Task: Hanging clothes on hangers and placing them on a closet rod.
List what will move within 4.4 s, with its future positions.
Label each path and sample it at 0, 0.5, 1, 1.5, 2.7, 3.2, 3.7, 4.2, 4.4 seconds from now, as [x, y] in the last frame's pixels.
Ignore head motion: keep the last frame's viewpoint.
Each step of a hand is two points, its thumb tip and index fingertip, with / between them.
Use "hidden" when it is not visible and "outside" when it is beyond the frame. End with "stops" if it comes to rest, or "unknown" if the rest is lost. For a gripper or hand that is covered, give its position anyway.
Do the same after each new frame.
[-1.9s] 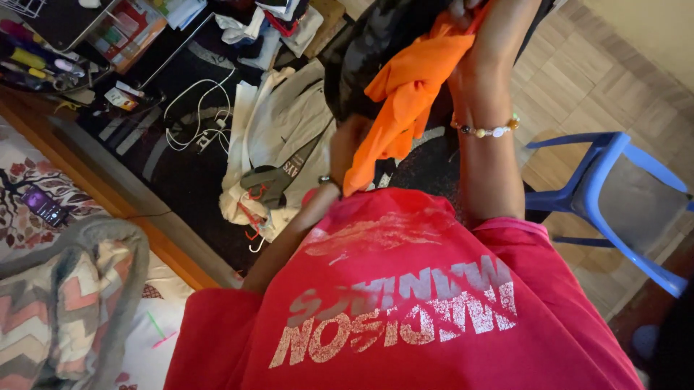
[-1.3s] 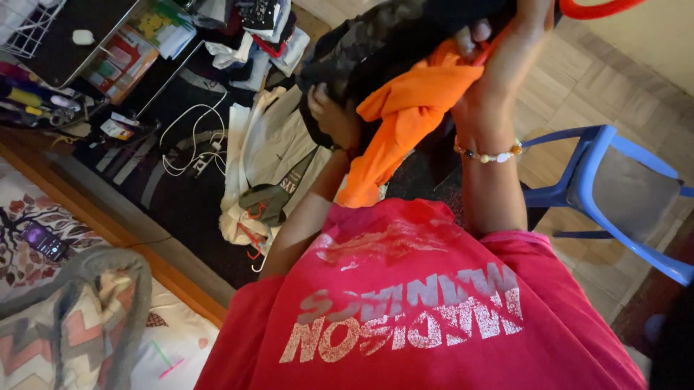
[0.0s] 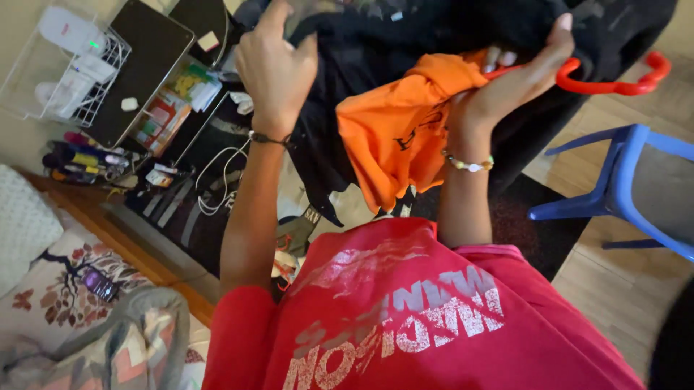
red plastic hanger: [568, 76] [587, 59] [563, 47] [563, 66] [399, 199] [399, 209] [404, 205] [398, 161] [394, 159]
orange printed shirt: [401, 132] [423, 119] [429, 129] [430, 124] [341, 154] [355, 160] [363, 147] [361, 170] [350, 165]
dark camouflage jacket: [423, 38] [454, 37] [455, 44] [436, 60] [322, 109] [300, 111] [317, 101] [292, 93] [263, 89]
left hand: [312, 37]/[298, 11] [384, 106]/[357, 101] [385, 163]/[362, 164] [405, 133]/[414, 122] [304, 113]/[316, 123] [318, 122]/[326, 95] [325, 117]/[336, 94] [285, 119]/[299, 93] [255, 105]/[268, 75]
right hand: [574, 32]/[539, 31] [605, 27]/[559, 35] [581, 10]/[541, 35] [577, 22]/[540, 41] [467, 153]/[461, 145] [293, 112]/[311, 87] [328, 101]/[348, 84] [307, 117]/[326, 91] [333, 119]/[335, 85]

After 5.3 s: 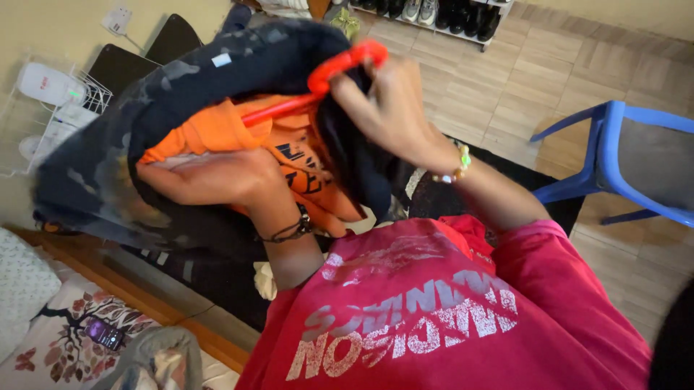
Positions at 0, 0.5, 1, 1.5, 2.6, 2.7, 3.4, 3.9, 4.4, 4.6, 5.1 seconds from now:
red plastic hanger: [317, 89] [359, 101] [337, 52] [314, 42] [261, 108] [251, 112] [190, 114] [143, 109] [89, 148] [93, 175] [97, 134]
orange printed shirt: [276, 152] [306, 139] [303, 141] [338, 140] [322, 183] [321, 180] [278, 193] [267, 196] [244, 223] [231, 228] [255, 219]
dark camouflage jacket: [184, 103] [225, 90] [231, 94] [283, 86] [350, 63] [321, 72] [287, 81] [262, 87] [235, 97] stops
left hand: [140, 151]/[138, 105] [182, 129]/[189, 94] [199, 143]/[209, 109] [285, 186]/[312, 180] [290, 138]/[263, 107] [282, 142]/[255, 113] [233, 140]/[199, 127] [205, 134]/[162, 109] [130, 175]/[98, 182] [106, 198]/[101, 184] [127, 181]/[90, 194]
right hand: [336, 82]/[339, 77] [349, 123]/[362, 45] [316, 13]/[335, 41] [290, 14]/[324, 29] [297, 116]/[294, 61] [327, 90]/[334, 41] [319, 148]/[329, 126] [365, 198]/[367, 198] [362, 179]/[355, 178] [366, 186]/[362, 176] [374, 177]/[371, 179]

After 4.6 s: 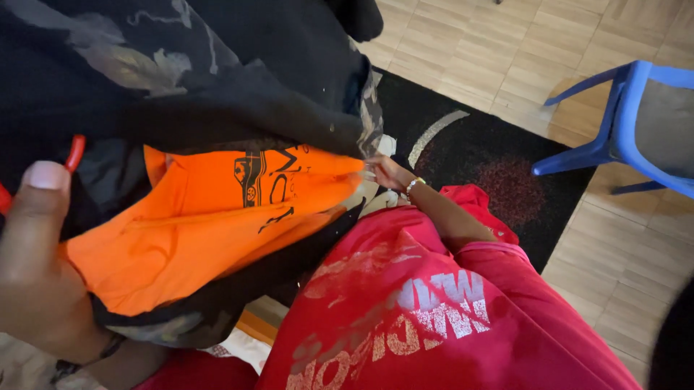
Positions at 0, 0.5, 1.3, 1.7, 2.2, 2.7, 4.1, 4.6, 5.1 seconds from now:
red plastic hanger: [38, 179] [36, 127] [144, 127] [280, 192] [291, 193] [303, 153] [349, 164] [352, 154] [371, 183]
orange printed shirt: [222, 217] [248, 204] [252, 214] [282, 231] [286, 223] [299, 189] [328, 194] [337, 190] [384, 195]
dark camouflage jacket: [206, 76] [211, 73] [247, 106] [340, 178] [349, 191] [266, 149] [291, 154] [296, 149] [296, 166]
left hand: [59, 205]/[52, 188] [84, 182]/[41, 200] [191, 150]/[151, 121] [271, 175]/[259, 172] [282, 196]/[255, 164] [273, 199]/[241, 191] [291, 205]/[285, 225] [301, 214]/[289, 223] [378, 191]/[371, 162]
right hand: [366, 160]/[361, 149] [374, 149]/[371, 151] [219, 59]/outside [227, 201]/[232, 152] [297, 173]/[284, 158] [338, 135]/[353, 114] [380, 161]/[399, 145] [384, 152]/[407, 134] [393, 169]/[395, 157]

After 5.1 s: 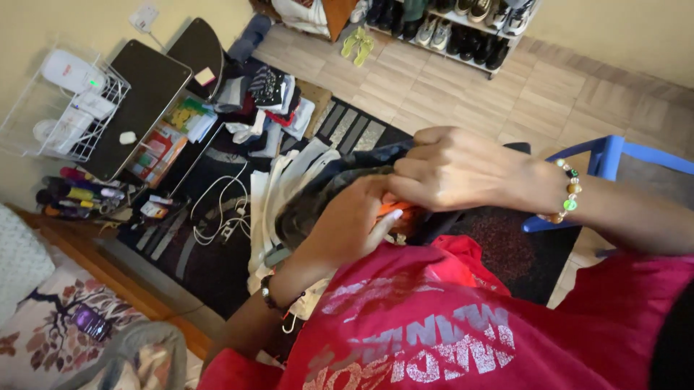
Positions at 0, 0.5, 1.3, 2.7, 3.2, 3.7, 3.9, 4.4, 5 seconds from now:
red plastic hanger: [393, 206] [386, 215] [364, 211] [265, 78] [262, 75] [270, 105] [261, 109] [235, 125] [243, 133]
orange printed shirt: [403, 217] [397, 229] [363, 231] [307, 181] [314, 180] [322, 189] [315, 190] [304, 201] [306, 204]
dark camouflage jacket: [331, 186] [354, 185] [425, 210] [365, 87] [373, 89] [370, 100] [368, 95] [356, 104] [361, 117]
left hand: [396, 217]/[391, 191] [385, 220]/[378, 208] [357, 211]/[364, 210] [237, 118]/[271, 126] [239, 121]/[270, 124] [268, 158]/[280, 151] [258, 161]/[271, 156] [238, 176]/[250, 168] [244, 173]/[251, 169]
right hand: [412, 195]/[415, 185] [402, 208]/[387, 198] [372, 196]/[377, 183] [363, 218]/[363, 182] [391, 190]/[391, 188] [399, 191]/[387, 190] [403, 188]/[388, 185] [413, 180]/[398, 178] [430, 184]/[423, 186]

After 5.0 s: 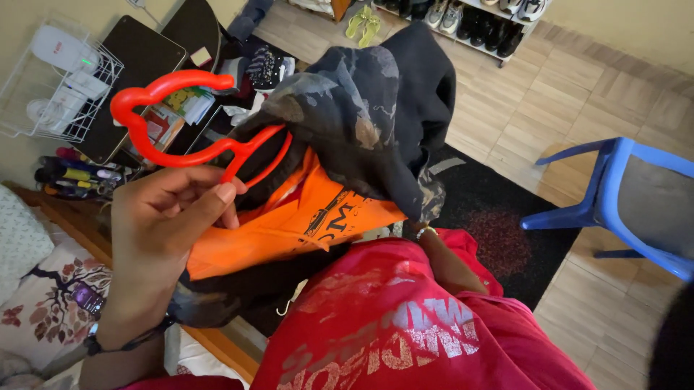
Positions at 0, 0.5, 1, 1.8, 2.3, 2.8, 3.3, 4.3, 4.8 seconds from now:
red plastic hanger: [226, 145] [213, 145] [272, 143] [302, 191] [300, 199] [307, 195] [323, 213] [354, 141] [381, 133]
orange printed shirt: [293, 222] [282, 222] [301, 211] [327, 228] [329, 234] [328, 229] [341, 245] [335, 187] [349, 196]
dark camouflage jacket: [358, 119] [335, 124] [328, 126] [346, 157] [353, 165] [343, 164] [372, 170] [318, 146] [328, 143]
left hand: [226, 189]/[234, 184] [217, 185]/[224, 185] [276, 172]/[278, 172] [307, 205]/[305, 220] [307, 206]/[303, 225] [313, 206]/[314, 222] [332, 219]/[331, 227] [291, 202]/[257, 191] [292, 178]/[276, 177]
right hand: [428, 187]/[421, 189] [432, 191]/[431, 195] [391, 111]/[389, 106] [338, 169]/[354, 161] [344, 182]/[354, 180] [356, 168]/[372, 146] [307, 190]/[317, 185] [345, 98]/[364, 109] [374, 82]/[384, 95]

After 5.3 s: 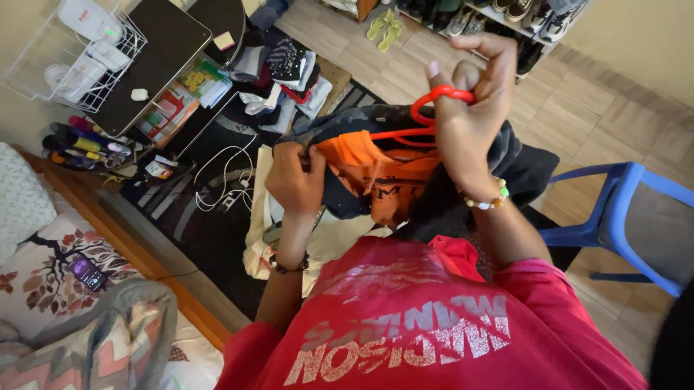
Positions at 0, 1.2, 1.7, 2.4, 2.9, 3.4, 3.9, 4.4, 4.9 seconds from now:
red plastic hanger: [423, 119] [395, 158] [383, 180] [363, 183] [343, 180] [326, 204] [319, 218] [271, 231] [250, 240]
orange printed shirt: [380, 173] [393, 202] [383, 215] [366, 225] [344, 217] [334, 231] [330, 240] [300, 254] [285, 263]
dark camouflage jacket: [363, 121] [469, 156] [346, 185] [335, 189] [377, 151] [370, 169] [372, 181] [349, 189] [331, 194]
left hand: [313, 146]/[303, 151] [376, 178]/[369, 149] [390, 199]/[384, 191] [375, 202]/[371, 190] [345, 194]/[347, 197] [330, 218]/[338, 199] [323, 232]/[331, 217] [276, 246]/[275, 252] [254, 255]/[253, 244]
right hand: [431, 68]/[459, 53] [390, 119]/[402, 110] [369, 147]/[372, 139] [349, 158]/[349, 145] [386, 161]/[395, 117] [423, 113]/[404, 116] [431, 110]/[415, 127] [395, 177]/[410, 132] [386, 195]/[383, 166]

